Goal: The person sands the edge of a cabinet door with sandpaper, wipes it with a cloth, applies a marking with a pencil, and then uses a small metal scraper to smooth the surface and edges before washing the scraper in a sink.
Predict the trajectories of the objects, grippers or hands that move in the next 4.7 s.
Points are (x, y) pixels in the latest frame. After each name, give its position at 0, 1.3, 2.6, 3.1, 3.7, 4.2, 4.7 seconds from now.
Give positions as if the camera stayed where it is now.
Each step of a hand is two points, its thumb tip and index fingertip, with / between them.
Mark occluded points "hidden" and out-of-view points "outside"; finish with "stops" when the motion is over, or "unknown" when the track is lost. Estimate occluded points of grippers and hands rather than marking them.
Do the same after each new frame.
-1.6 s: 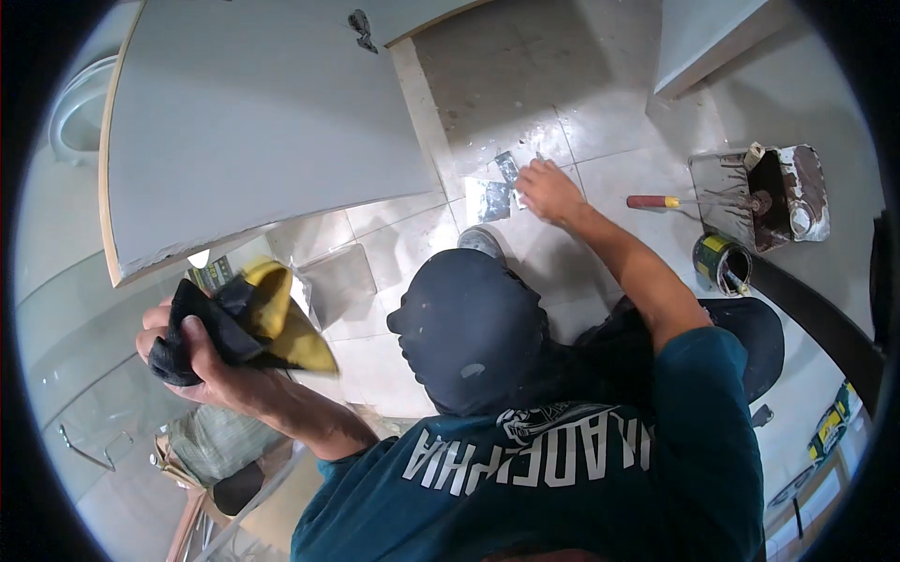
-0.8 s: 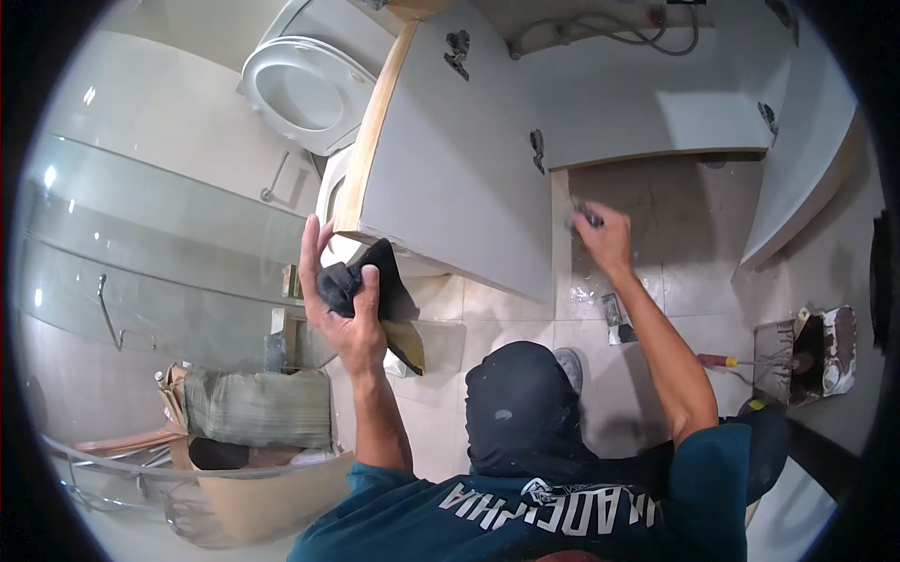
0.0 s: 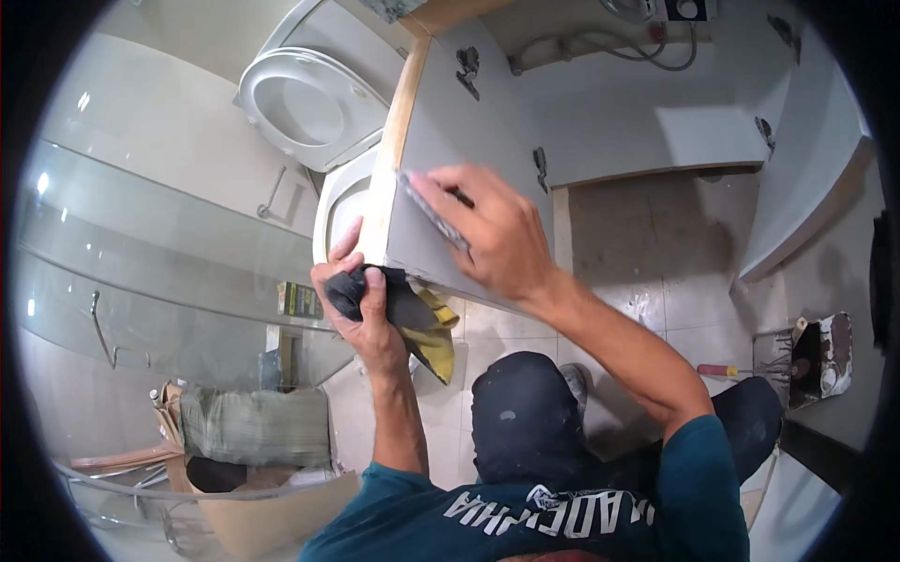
wide metal scraper: (433, 214) (430, 147) (432, 122) (441, 99) (433, 90) (438, 79) (448, 48)
grey cabinet door with wooden edge: (471, 155) (449, 233) (454, 222) (461, 209) (460, 205) (465, 197) (472, 187)
left hand: (371, 271)/(351, 259) (376, 278)/(350, 271) stops
right hand: (445, 228)/(415, 192) (440, 166)/(421, 128) (447, 125)/(427, 99) (449, 100)/(434, 84) (445, 93)/(433, 79) (447, 86)/(438, 74) (455, 63)/(456, 61)

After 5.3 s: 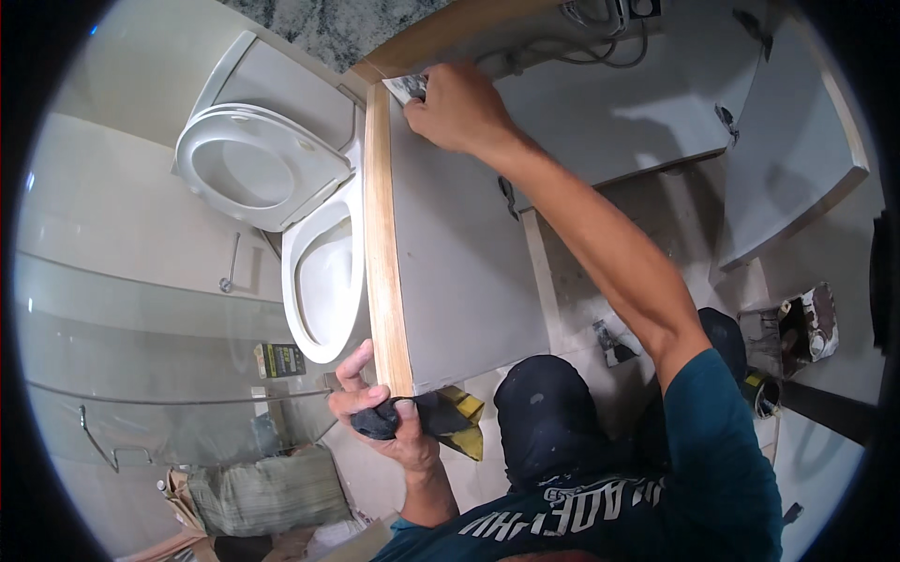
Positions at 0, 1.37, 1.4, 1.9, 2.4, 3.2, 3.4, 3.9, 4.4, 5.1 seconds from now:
wide metal scraper: (406, 89) (407, 87) (410, 86) (402, 80) (434, 244) (454, 410) (463, 406) (445, 375) (449, 399) (451, 378)
grey cabinet door with wooden edge: (461, 253) (461, 252) (463, 253) (462, 251) (440, 301) (450, 250) (452, 250) (452, 239) (452, 245) (452, 230)
left hand: (410, 399)/(373, 390) (407, 398)/(371, 387) (408, 397)/(372, 386) (407, 397)/(371, 386) (406, 393)/(366, 378) (410, 383)/(364, 371) stops
right hand: (418, 101)/(432, 99) (421, 113)/(433, 115) (421, 113)/(433, 114) (415, 99)/(431, 102) (452, 260)/(421, 227) (468, 411)/(440, 387) (472, 407)/(446, 386) (461, 381)/(432, 356) (465, 398)/(437, 376) (464, 370)/(428, 345)

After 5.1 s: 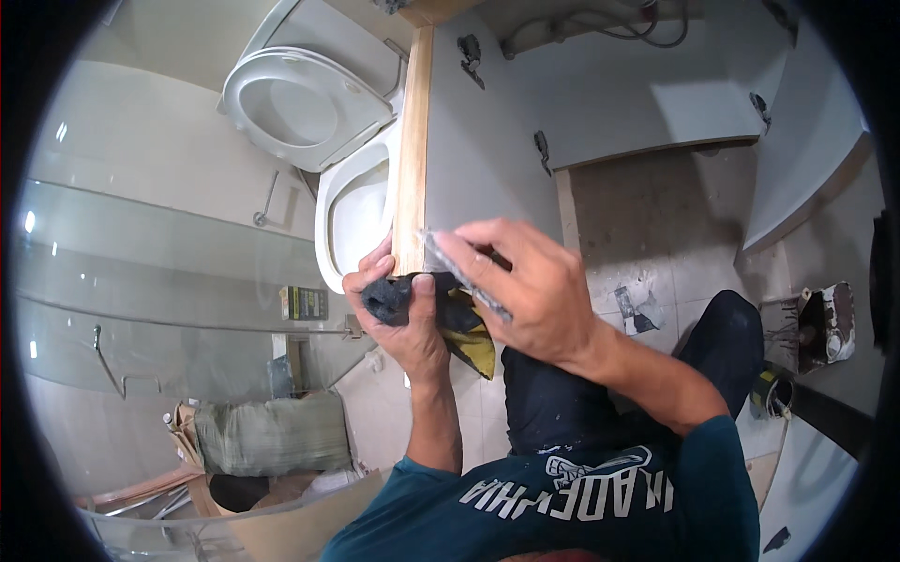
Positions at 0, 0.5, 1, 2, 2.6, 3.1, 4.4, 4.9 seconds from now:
black and yellow cloth: (443, 306) (445, 310) (444, 308) (439, 309) (439, 312) (422, 334) (434, 324) (435, 326)
wide metal scraper: (467, 274) (459, 223) (453, 199) (459, 201) (458, 215) (524, 252) (502, 270) (462, 263)
grey cabinet door with wooden edge: (484, 155) (482, 148) (483, 138) (479, 134) (475, 149) (477, 169) (482, 183) (486, 177)
left hand: (425, 273)/(383, 264) (425, 274)/(382, 260) (423, 274)/(379, 265) (424, 281)/(377, 270) (424, 277)/(380, 264) (405, 293)/(369, 264) (421, 274)/(378, 244) (418, 274)/(377, 243)
right hand: (481, 273)/(448, 233) (471, 243)/(448, 200) (475, 226)/(443, 183) (468, 204)/(442, 164) (478, 221)/(442, 186) (530, 235)/(524, 201) (482, 259)/(500, 232) (453, 255)/(479, 220)

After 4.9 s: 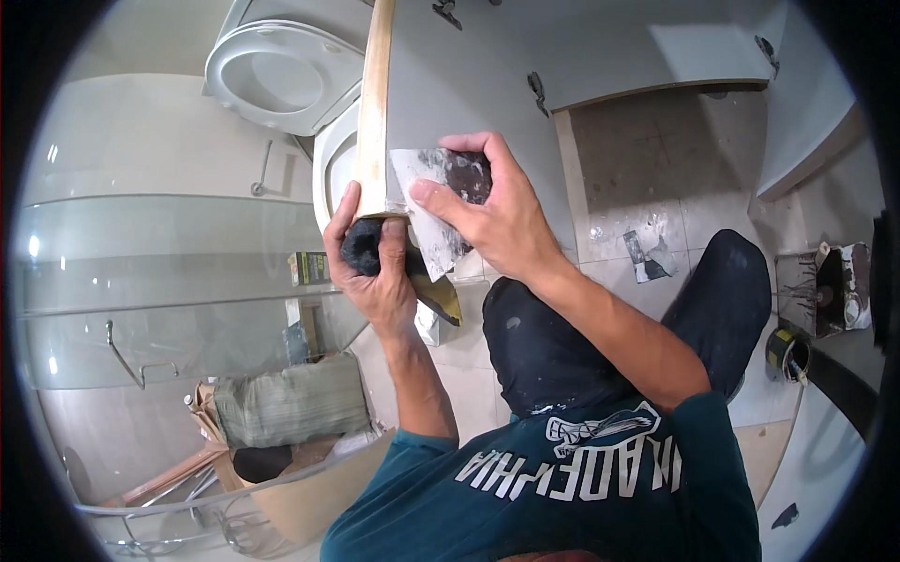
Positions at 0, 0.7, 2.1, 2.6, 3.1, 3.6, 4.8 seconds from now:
black and yellow cloth: (415, 271) (419, 272) (409, 252) (412, 255) (412, 255) (415, 245) (411, 252)
wide metal scraper: (439, 201) (455, 200) (560, 252) (546, 247) (548, 249) (554, 247) (507, 231)
grey cabinet door with wooden edge: (464, 112) (470, 104) (507, 145) (509, 149) (508, 149) (515, 143) (508, 145)
left hand: (393, 217)/(349, 190) (392, 218)/(353, 189) (360, 194)/(340, 193) (362, 193)/(341, 194) (363, 195)/(338, 195) stops
right hand: (425, 192)/(457, 156) (427, 189)/(456, 155) (562, 239)/(571, 238) (549, 235)/(561, 228) (547, 236)/(561, 228) (544, 235)/(556, 227) (509, 225)/(529, 205)

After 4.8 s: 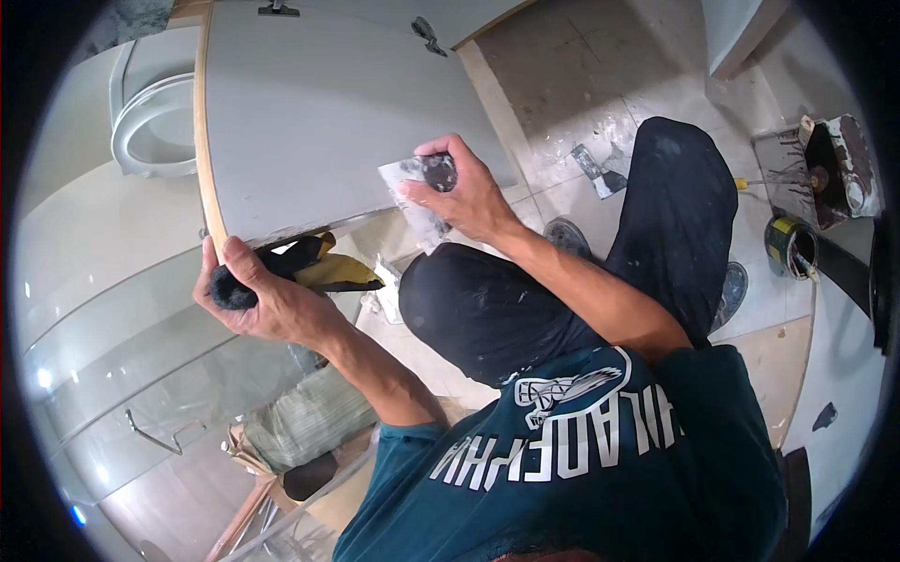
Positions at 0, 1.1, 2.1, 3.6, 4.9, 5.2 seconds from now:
black and yellow cloth: (295, 267) (297, 268) (398, 296) (315, 161) (510, 165) (514, 181)
wide metal scraper: (419, 194) (370, 199) (252, 201) (135, 206) (135, 219) (146, 195)
grey cabinet door with wooden edge: (337, 119) (332, 118) (278, 40) (359, 99) (358, 113) (359, 124)
left hand: (224, 245)/(220, 244) (221, 245)/(215, 240) (249, 218)/(238, 153) (119, 231)/(143, 168) (120, 242)/(142, 184) (118, 220)/(148, 172)
right hand: (416, 188)/(437, 157) (362, 192)/(387, 150) (306, 195)/(304, 57) (389, 244)/(362, 224) (516, 191)/(513, 174) (524, 192)/(522, 180)

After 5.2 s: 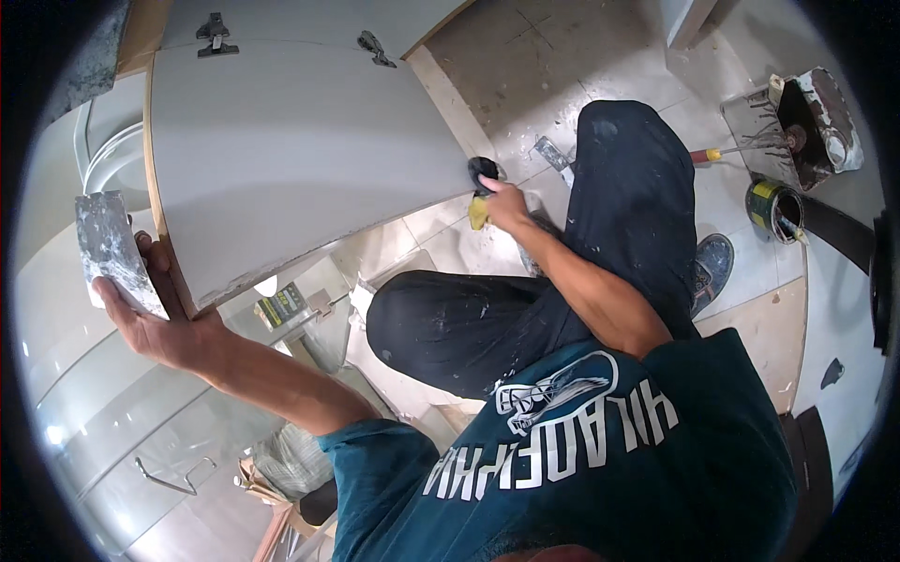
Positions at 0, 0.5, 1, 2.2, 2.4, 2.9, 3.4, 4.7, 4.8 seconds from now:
black and yellow cloth: (482, 183) (497, 203) (528, 209) stops
wide metal scraper: (115, 253) (112, 231) (121, 255) (131, 297) (141, 308) (153, 308) hidden hidden hidden
narrow metal scraper: (550, 153) (550, 153) (550, 153) (496, 184) (494, 179) (512, 173) (569, 135) (561, 115) (567, 128)
grey cabinet door with wooden edge: (302, 155) (317, 137) (308, 145) (300, 163) (293, 175) (281, 188) (391, 71) (427, 27) (442, 18)
left hand: (93, 281)/(114, 230) (87, 274)/(109, 232) (106, 299)/(121, 249) (121, 296)/(126, 272) (127, 301)/(137, 280) (104, 289)/(129, 257) unknown
right hand: (495, 192)/(492, 179) (505, 201)/(503, 192) (581, 146)/(585, 143) (503, 185)/(495, 182) (498, 184)/(493, 185) (516, 176)/(508, 170) (560, 145)/(573, 141) (536, 131)/(548, 113) (537, 140)/(548, 125)

